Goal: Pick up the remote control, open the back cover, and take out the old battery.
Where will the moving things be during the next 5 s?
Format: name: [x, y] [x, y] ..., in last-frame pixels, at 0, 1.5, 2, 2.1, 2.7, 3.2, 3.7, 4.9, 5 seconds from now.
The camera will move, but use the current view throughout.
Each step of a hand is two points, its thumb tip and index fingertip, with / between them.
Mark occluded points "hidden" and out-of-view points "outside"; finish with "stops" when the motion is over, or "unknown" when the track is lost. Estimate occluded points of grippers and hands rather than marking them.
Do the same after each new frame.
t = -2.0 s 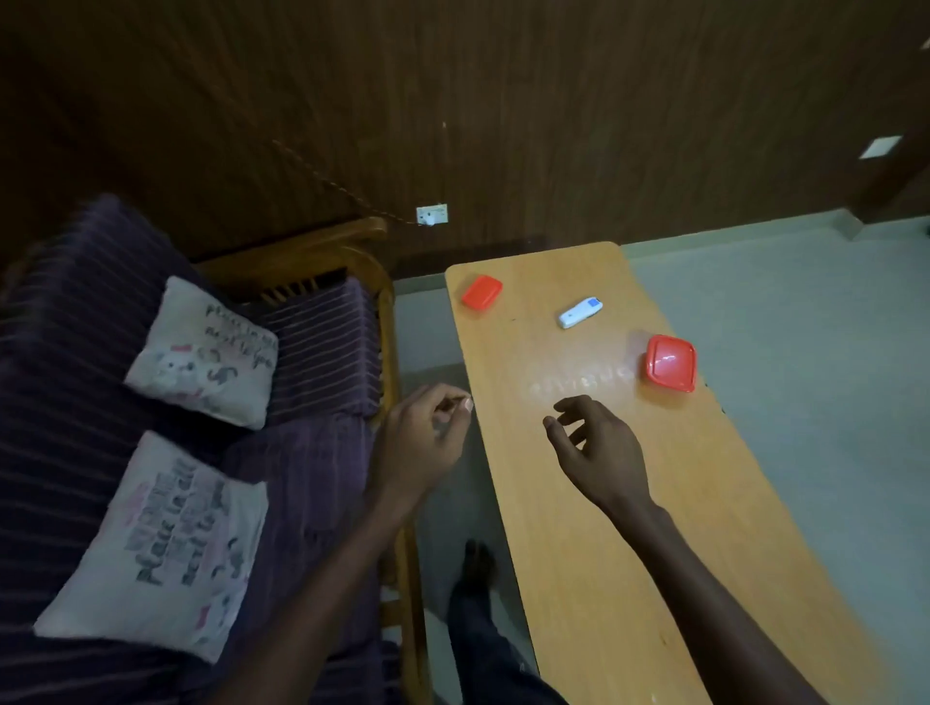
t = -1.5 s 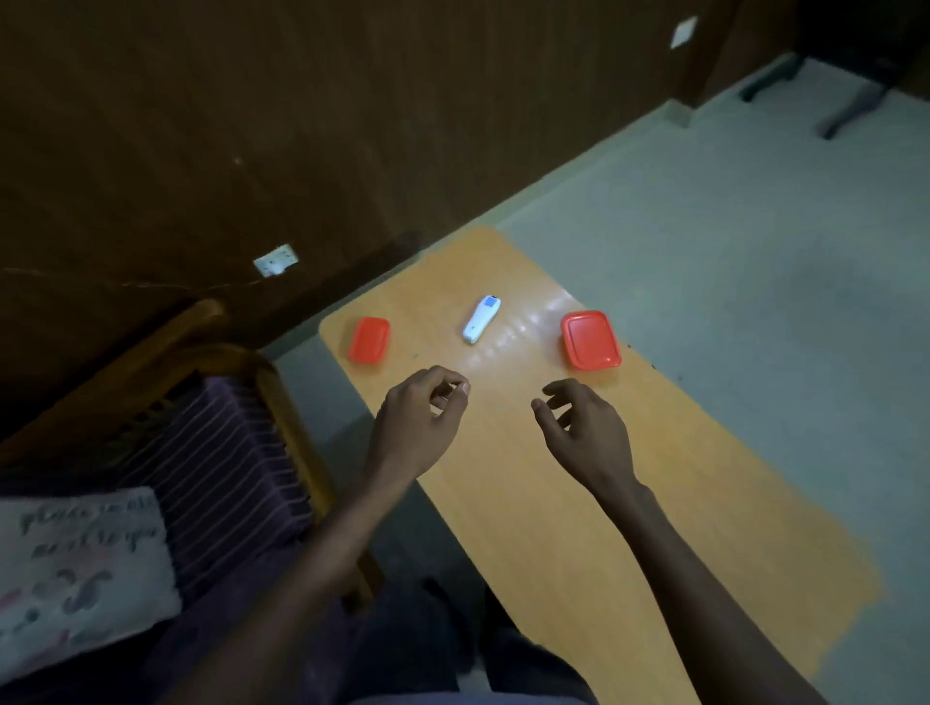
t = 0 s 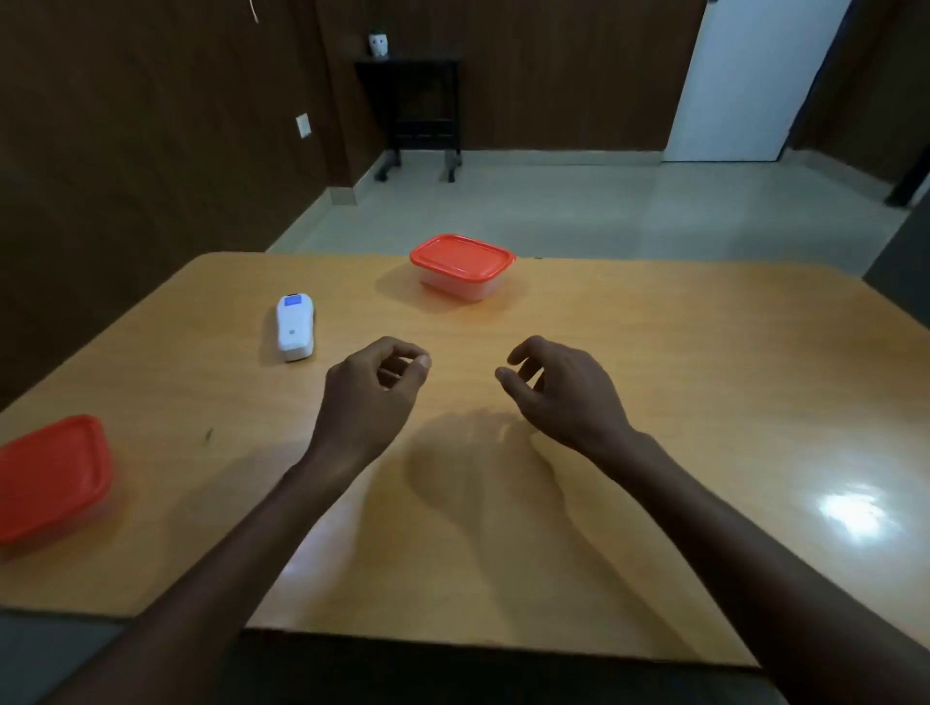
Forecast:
white remote control: [295, 326] [479, 395] [535, 405] [533, 397] [526, 403] [511, 371] [514, 381] [488, 399] [489, 398]
white battery cover: [295, 342] [484, 441] [538, 464] [538, 457] [532, 465] [536, 420] [546, 425] [592, 396] [596, 394]
left hand: [421, 357]/[428, 358] [467, 406]/[467, 389] [534, 415]/[523, 380] [530, 408]/[517, 373] [525, 417]/[499, 371] [516, 390]/[500, 360] [519, 395]/[501, 380] [491, 390]/[482, 377] [496, 391]/[485, 375]
right hand: [497, 368]/[510, 361] [466, 455]/[500, 420] [548, 417]/[549, 388] [548, 412]/[546, 380] [537, 416]/[541, 376] [517, 415]/[539, 382] [512, 445]/[538, 418] [537, 413]/[546, 398] [517, 434]/[516, 416]

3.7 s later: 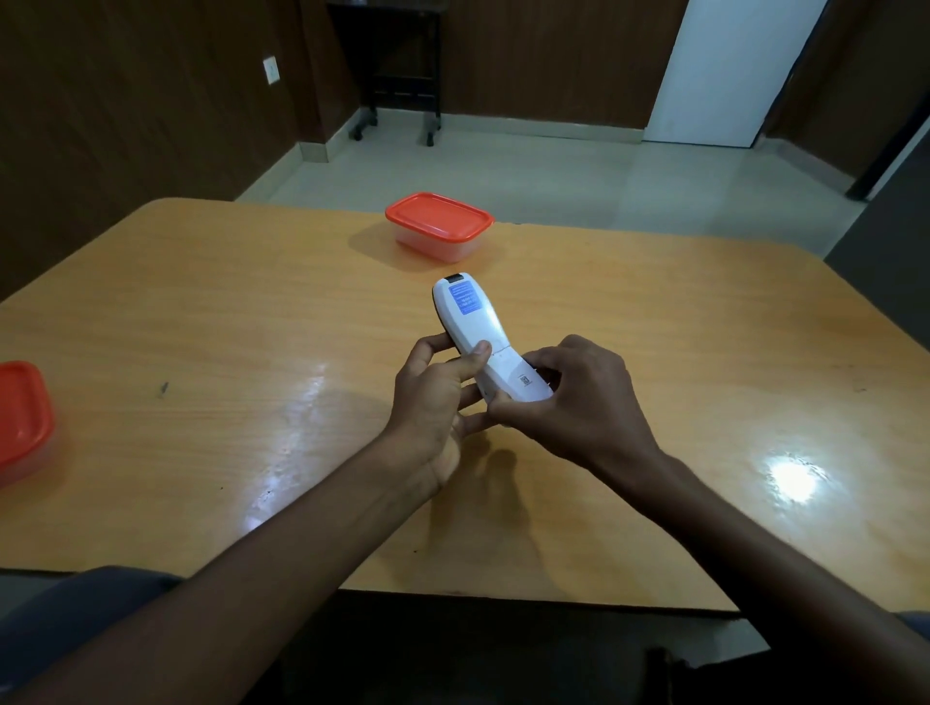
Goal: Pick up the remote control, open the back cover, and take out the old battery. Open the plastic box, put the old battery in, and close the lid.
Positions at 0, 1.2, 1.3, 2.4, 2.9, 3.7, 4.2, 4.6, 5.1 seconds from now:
white remote control: [488, 340] [463, 358] [465, 357] [467, 352] [472, 352] [457, 365] [430, 382] [422, 385] [422, 385]
white battery cover: [520, 379] [568, 359] stops
green and black battery: hidden [482, 387] [484, 389] [486, 386] [493, 381] [532, 384] [532, 387] [531, 393] [531, 401]
left hand: [493, 351]/[476, 336] [466, 346]/[457, 335] [470, 347]/[460, 333] [475, 349]/[463, 335] [484, 355]/[463, 337] [466, 355]/[450, 349] [430, 373]/[416, 373] [410, 334]/[398, 348] [385, 299]/[383, 320]
right hand: [485, 399]/[511, 375] [511, 370]/[520, 357] [490, 389]/[489, 373] [546, 387]/[538, 387] [499, 395]/[509, 378] [539, 394]/[538, 384] [547, 385]/[545, 393] [514, 370]/[522, 369] [466, 251]/[462, 242]

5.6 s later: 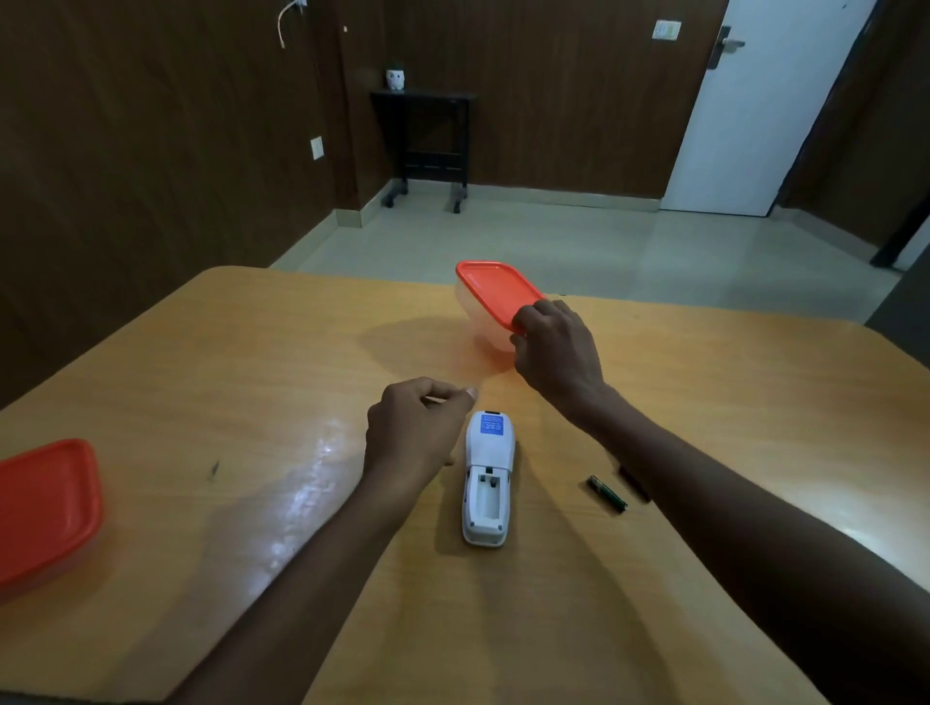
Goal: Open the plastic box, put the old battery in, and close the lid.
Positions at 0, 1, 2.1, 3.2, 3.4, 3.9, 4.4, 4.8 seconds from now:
clear plastic box: [491, 315] [553, 446] [550, 416] [660, 470] [735, 513] [786, 564] [800, 579] [800, 579]
red plastic lid: [503, 294] [556, 391] [598, 327] [636, 388] stops
left hand: [471, 384]/[467, 397] [486, 350]/[581, 396] [507, 358]/[544, 375] [605, 433]/[634, 431] [665, 470]/[677, 462] [680, 539]/[688, 515] [596, 506]/[633, 466] [590, 491]/[596, 474]
right hand: [522, 339]/[523, 326] [606, 469]/[590, 407] [671, 368]/[665, 335] [711, 435]/[692, 424] [772, 472]/[746, 461] [833, 510]/[819, 495] [675, 467]/[674, 457] [645, 474]/[668, 485]

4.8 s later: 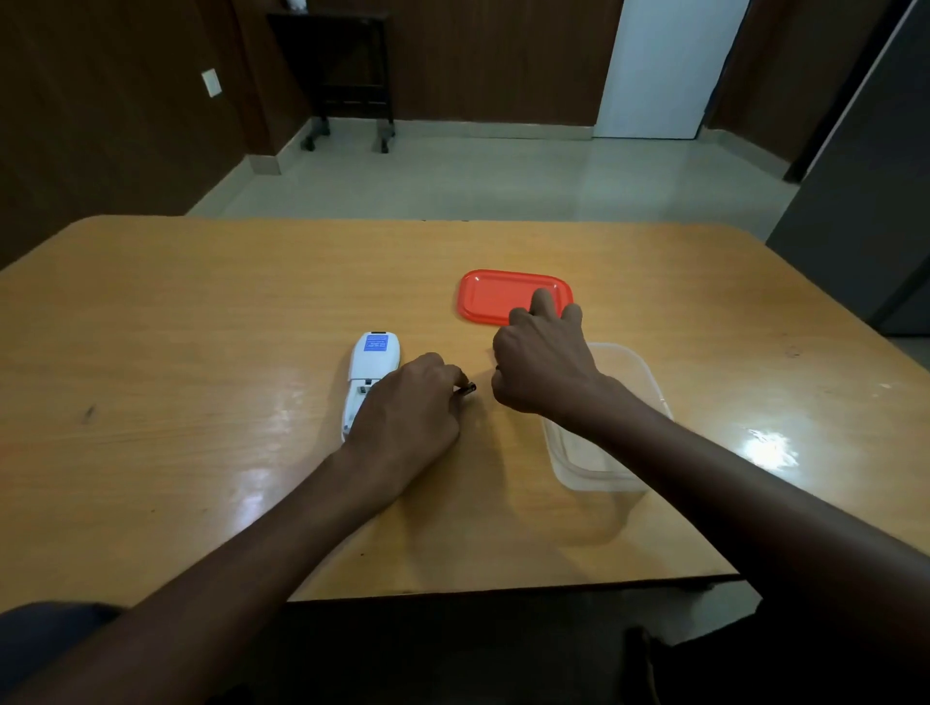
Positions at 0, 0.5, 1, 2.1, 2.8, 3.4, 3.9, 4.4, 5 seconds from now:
green and black battery: [499, 366] [484, 351] [621, 393] [616, 412] [616, 412] [616, 412] hidden hidden hidden
green and black battery: [464, 390] [456, 359] [577, 401] [631, 460] [631, 460] [631, 460] [631, 460] hidden hidden
clear plastic box: [604, 426] [604, 426] [604, 426] [604, 426] [604, 426] [604, 426] [604, 426] [604, 426] [609, 490]
red plastic lid: [514, 297] [514, 297] [514, 297] [514, 299] [535, 305] [494, 243] [577, 368] [610, 414] [600, 414]
left hand: [456, 387]/[467, 374] [456, 362]/[457, 338] [577, 413]/[587, 386] [488, 375]/[493, 364] [490, 376]/[493, 366] [483, 308]/[481, 306] [551, 363]/[544, 355] [562, 391]/[568, 382] [559, 403]/[545, 379]
right hand: [510, 368]/[524, 373] [481, 353]/[481, 333] [617, 376]/[605, 365] [573, 331]/[566, 318] [582, 335]/[579, 333] [590, 245]/[586, 268] [643, 335]/[629, 337] [643, 383]/[656, 385] [647, 384]/[638, 370]

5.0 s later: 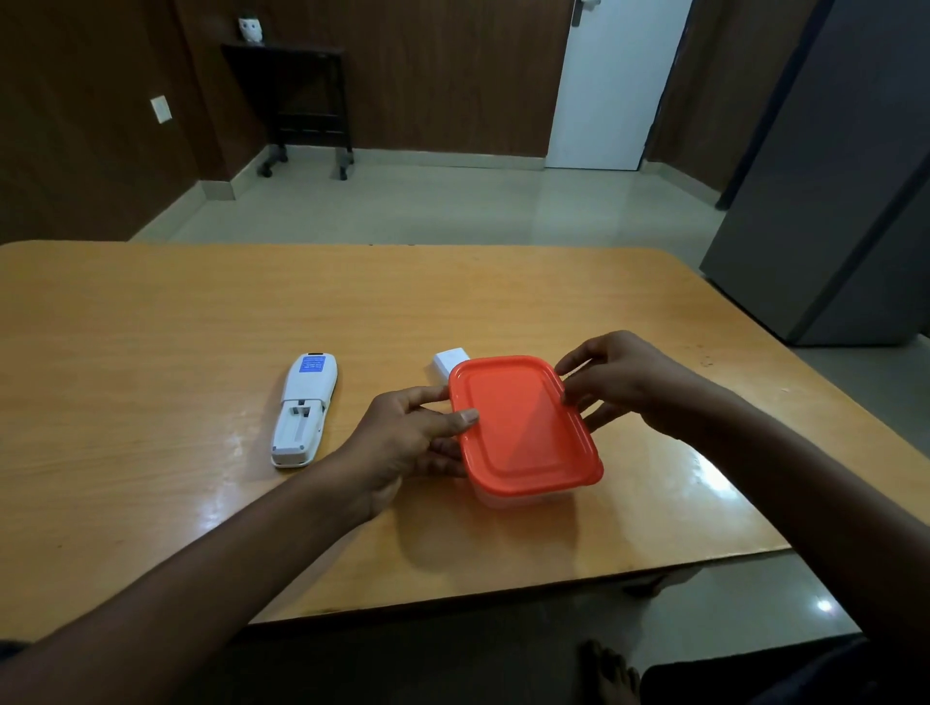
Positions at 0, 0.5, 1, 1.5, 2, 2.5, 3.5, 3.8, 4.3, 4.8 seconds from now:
clear plastic box: [527, 496] hidden hidden hidden hidden [482, 511] hidden hidden hidden hidden
red plastic lid: [523, 424] [501, 420] [487, 440] [484, 435] [486, 454] [476, 440] [462, 426] [444, 460] [413, 399] [425, 401]
left hand: [481, 415]/[469, 392] [459, 408]/[443, 375] [438, 377]/[436, 372] [434, 401]/[427, 381] [444, 463]/[439, 405] [454, 445]/[433, 386] [426, 395]/[422, 378] [398, 344]/[425, 369] [315, 338]/[356, 358] [351, 309]/[385, 355]
right hand: [568, 395]/[560, 382] [554, 400]/[541, 386] [524, 370]/[522, 371] [523, 377]/[519, 371] [548, 439]/[522, 421] [517, 476]/[503, 374] [493, 398]/[491, 360] [486, 340]/[468, 357] [472, 328]/[472, 339] [506, 314]/[489, 358]

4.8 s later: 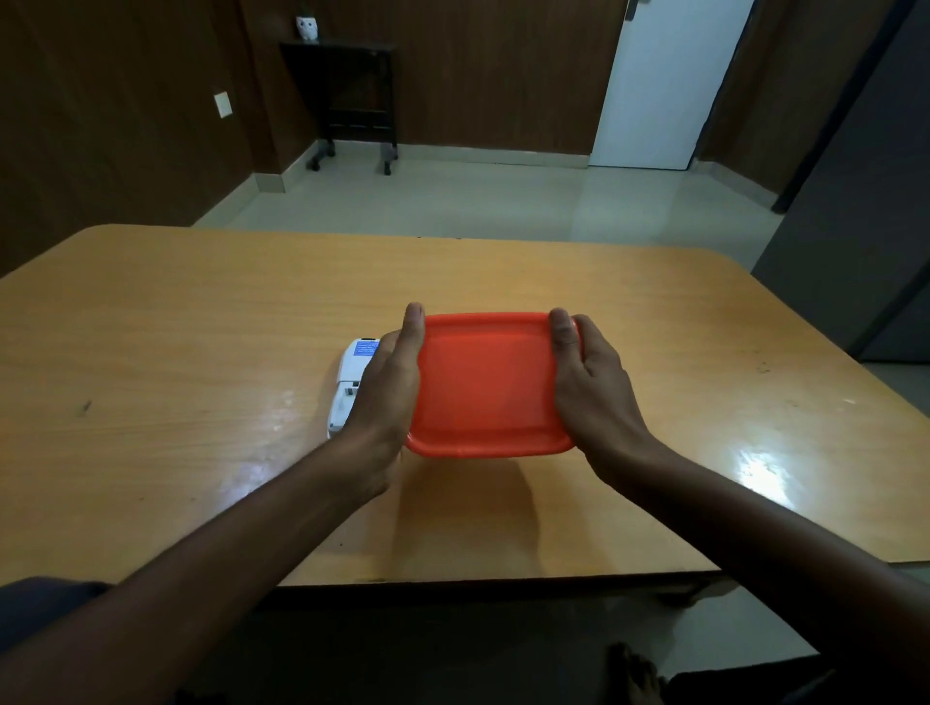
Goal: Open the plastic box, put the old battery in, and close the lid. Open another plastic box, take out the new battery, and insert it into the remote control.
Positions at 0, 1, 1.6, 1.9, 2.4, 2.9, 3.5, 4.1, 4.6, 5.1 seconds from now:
clear plastic box: hidden [593, 357] [648, 309] [666, 285] [674, 274] [675, 274] [666, 269] stops
red plastic lid: [488, 384] [598, 316] [658, 280] [674, 259] [682, 250] [681, 249] [667, 247] stops
small plastic box with red lid: hidden hidden hidden hidden hidden hidden hidden outside outside [160, 380]
left hand: [416, 294]/[443, 340] [498, 412]/[494, 383] [501, 414]/[493, 389] [500, 415]/[495, 389] [501, 415]/[491, 397] [500, 413]/[491, 395] [473, 397]/[466, 380] outside outside [143, 317]/[273, 354]
right hand: [566, 305]/[544, 349] [655, 337]/[650, 340] [707, 321]/[704, 310] [723, 292]/[719, 284] [736, 281]/[730, 275] [730, 270]/[729, 275] [601, 288]/[597, 296] [134, 385]/[144, 398] [10, 453]/outside [264, 418]/[255, 392]

